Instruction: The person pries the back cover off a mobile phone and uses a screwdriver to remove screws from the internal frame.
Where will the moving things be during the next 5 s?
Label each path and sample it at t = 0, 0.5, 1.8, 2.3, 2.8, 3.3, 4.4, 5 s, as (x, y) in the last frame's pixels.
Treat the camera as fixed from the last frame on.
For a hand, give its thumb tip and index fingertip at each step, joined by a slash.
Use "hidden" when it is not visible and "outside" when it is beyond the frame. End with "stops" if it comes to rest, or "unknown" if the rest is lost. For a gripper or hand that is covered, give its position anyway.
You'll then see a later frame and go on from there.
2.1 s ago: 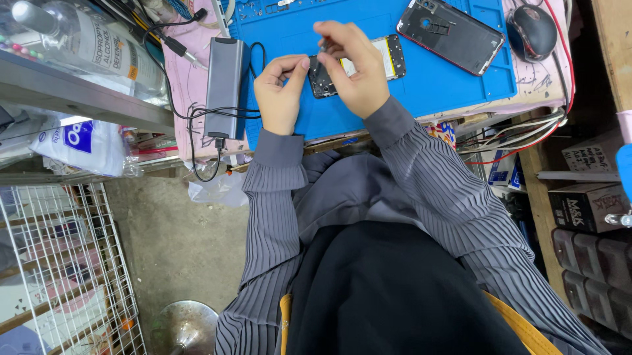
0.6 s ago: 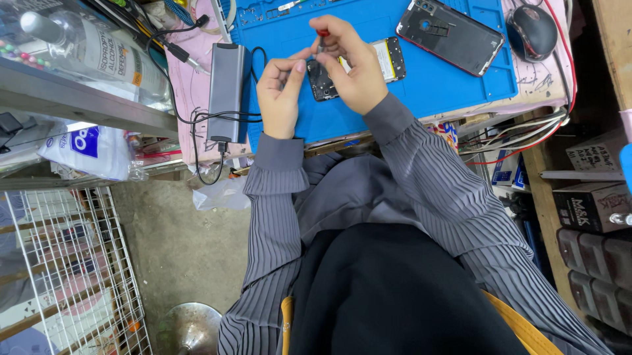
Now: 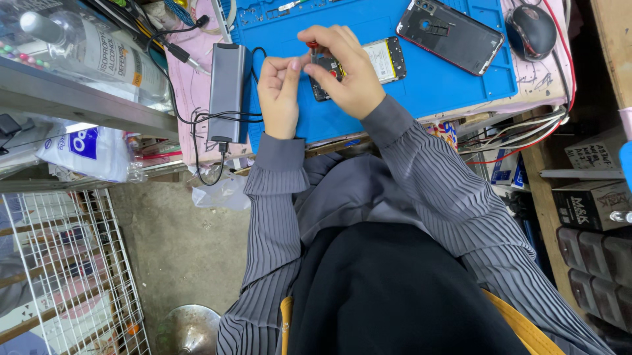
red-capped precision screwdriver: (314, 54) (322, 44) (331, 43) (314, 43) (309, 40) (316, 37) (314, 40) (317, 47)
right hand: (316, 66)/(308, 35) (324, 58)/(314, 22) (335, 46)/(337, 8) (315, 54)/(305, 22) (317, 54)/(300, 20) (315, 46)/(304, 16) (315, 51)/(303, 20) (318, 49)/(305, 23)

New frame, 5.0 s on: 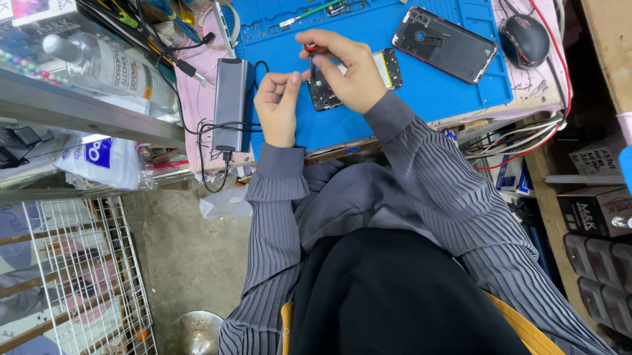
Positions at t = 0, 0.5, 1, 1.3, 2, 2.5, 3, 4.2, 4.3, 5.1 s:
red-capped precision screwdriver: (313, 60) (305, 73) (317, 52) (323, 42) (321, 49) (318, 53) (304, 63) (300, 59) (299, 55) (304, 54)
right hand: (314, 62)/(300, 38) (302, 79)/(292, 57) (320, 54)/(316, 19) (328, 42)/(333, 4) (325, 49)/(327, 14) (321, 52)/(318, 18) (302, 67)/(287, 41) (305, 60)/(286, 37) (305, 62)/(289, 36) (301, 65)/(291, 36)

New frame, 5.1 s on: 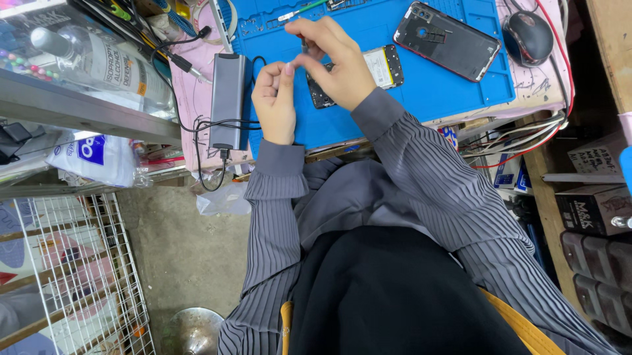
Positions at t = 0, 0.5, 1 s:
red-capped precision screwdriver: (305, 47) (323, 40) (442, 40)
left hand: (287, 68)/(289, 69) (302, 71)/(300, 69) (345, 52)/(338, 51)
right hand: (303, 59)/(293, 28) (324, 41)/(325, 4) (441, 44)/(482, 19)

